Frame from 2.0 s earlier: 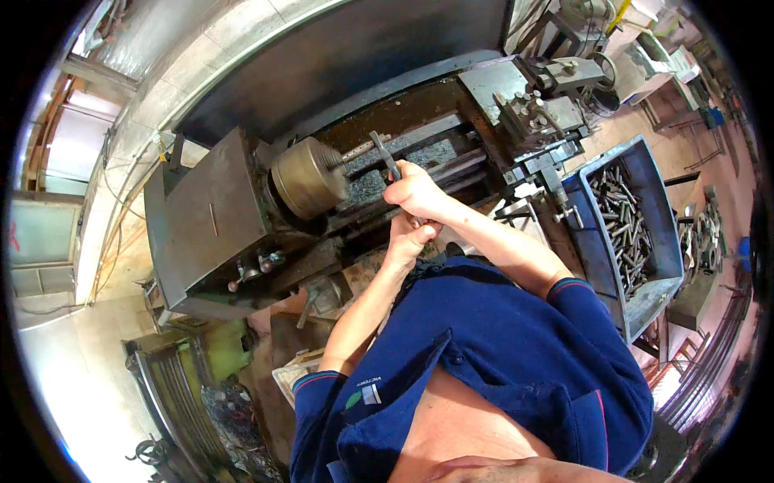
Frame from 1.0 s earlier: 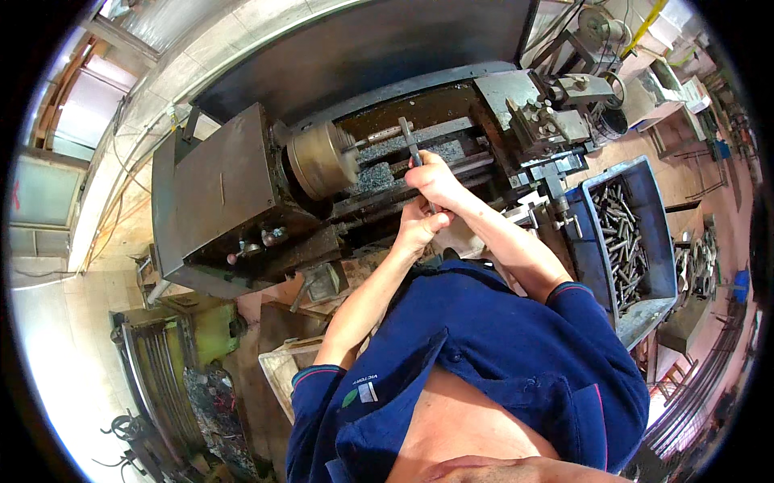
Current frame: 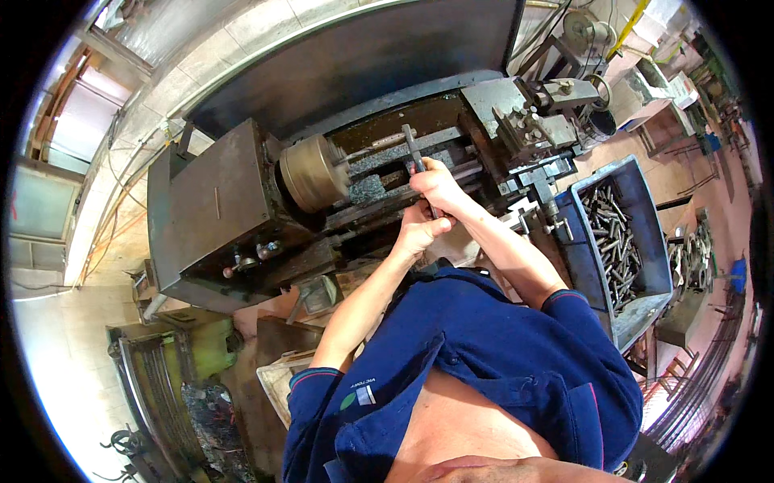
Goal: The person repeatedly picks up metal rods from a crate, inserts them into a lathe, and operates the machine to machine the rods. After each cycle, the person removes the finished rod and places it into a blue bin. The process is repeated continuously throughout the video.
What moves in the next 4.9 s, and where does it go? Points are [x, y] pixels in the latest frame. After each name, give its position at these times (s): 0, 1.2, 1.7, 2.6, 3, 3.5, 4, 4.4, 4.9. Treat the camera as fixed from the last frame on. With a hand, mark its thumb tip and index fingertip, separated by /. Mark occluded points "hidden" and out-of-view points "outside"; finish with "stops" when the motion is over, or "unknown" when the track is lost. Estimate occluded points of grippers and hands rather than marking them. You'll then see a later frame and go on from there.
red-handled pliers: [420, 167] [563, 259] [577, 282] [443, 311] [460, 305] [424, 309] [415, 329] [430, 317] [452, 282]
short hollow metal rod: [393, 139] [595, 239] hidden hidden hidden hidden hidden hidden hidden
short hollow metal rod: hidden hidden hidden [303, 393] [304, 389] [304, 392] [369, 325] [394, 310] [428, 249]
left hand: [450, 222]/[447, 206] [520, 284]/[526, 253] [473, 299]/[461, 276] [319, 397]/[312, 393] [319, 395]/[317, 394] [295, 405]/[298, 401] [357, 341]/[360, 333] [382, 323]/[386, 316] [458, 341]/[452, 307]
right hand: [413, 179]/[417, 178] [567, 258]/[560, 250] [595, 279]/[582, 262] [447, 297]/[426, 299] [461, 289]/[440, 294] [423, 308]/[412, 307] [426, 351]/[425, 340] [430, 340]/[430, 326] [444, 294]/[442, 290]

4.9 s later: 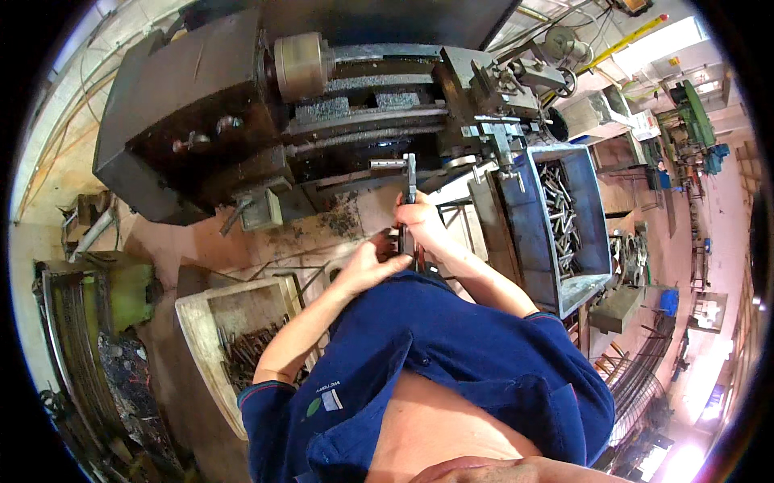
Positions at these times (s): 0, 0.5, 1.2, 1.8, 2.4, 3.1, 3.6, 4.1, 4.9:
red-handled pliers: [410, 200] [426, 116] [414, 91] [392, 96] [392, 95] [391, 94] [389, 91] [392, 92] [375, 97]
short hollow metal rod: [391, 163] [411, 84] [395, 62] [372, 69] [371, 70] [369, 67] [366, 63] [372, 63] [355, 68]
left hand: [411, 263]/[404, 233] [440, 176]/[428, 158] [439, 140]/[427, 130] [418, 150]/[409, 136] [414, 151]/[408, 137] [415, 146]/[407, 137] [417, 142]/[407, 138] [416, 141]/[409, 135] [406, 147]/[395, 138]
right hand: [400, 212]/[398, 209] [416, 123]/[415, 122] [406, 102]/[408, 98] [385, 109]/[387, 104] [381, 110]/[385, 104] [381, 107]/[383, 105] [382, 100]/[383, 101] [383, 106]/[386, 105] [367, 108]/[370, 106]

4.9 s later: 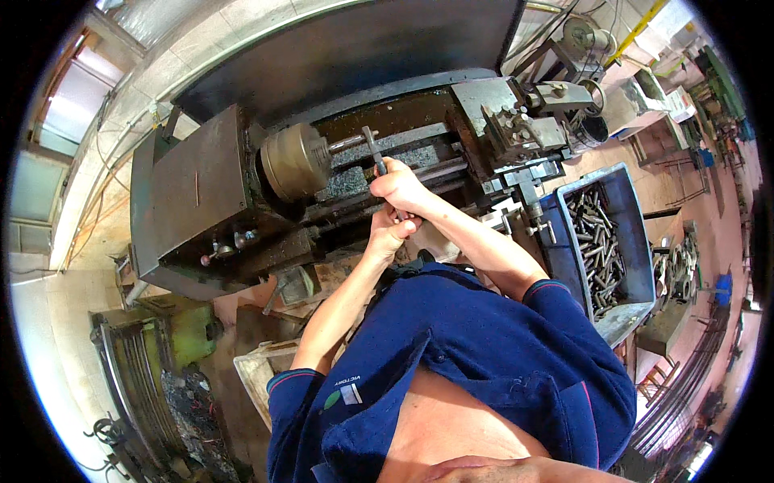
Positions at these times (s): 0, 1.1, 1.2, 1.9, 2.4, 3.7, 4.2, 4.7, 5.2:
red-handled pliers: [382, 169] [516, 228] [529, 235] [575, 279] [485, 287] [414, 304] [386, 322] [411, 316] [415, 322]
short hollow metal rod: [354, 141] [544, 207] [556, 208] hidden hidden hidden hidden hidden hidden
short hollow metal rod: hidden hidden hidden hidden hidden [277, 393] [340, 321] [372, 305] [383, 304]
left hand: [419, 224]/[411, 205] [483, 276]/[478, 222] [489, 280]/[490, 227] [502, 289]/[500, 277] [316, 344]/[308, 333] [287, 390]/[288, 389] [327, 340]/[331, 333] [363, 315]/[365, 309] [369, 308]/[373, 301]
right hand: [376, 184]/[379, 178] [508, 233]/[506, 211] [517, 242]/[517, 221] [582, 278]/[571, 265] [498, 276]/[467, 271] [414, 297]/[400, 300] [401, 346]/[387, 334] [413, 343]/[414, 329] [413, 347]/[410, 332]

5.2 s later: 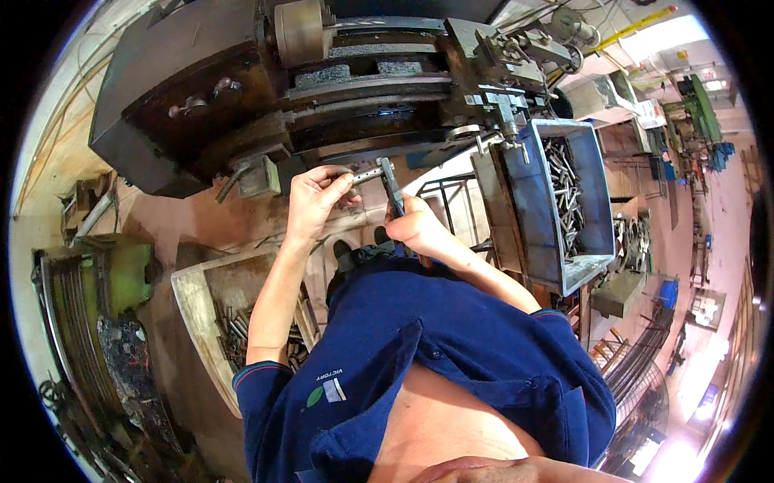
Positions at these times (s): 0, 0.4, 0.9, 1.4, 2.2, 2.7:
red-handled pliers: [397, 202] [410, 158] [421, 80] [418, 60] [389, 60] [377, 61]
short hollow metal rod: [364, 176] [387, 122] [401, 50] [398, 33] [368, 35] [354, 35]
left hand: [349, 177]/[352, 175] [389, 209]/[384, 192] [438, 138]/[429, 116] [448, 105]/[434, 96] [414, 108]/[405, 101] [404, 107]/[399, 98]
right hand: [394, 228]/[388, 217] [398, 176]/[399, 166] [410, 92]/[410, 86] [413, 74]/[411, 67] [381, 75]/[383, 71] [372, 76]/[373, 69]

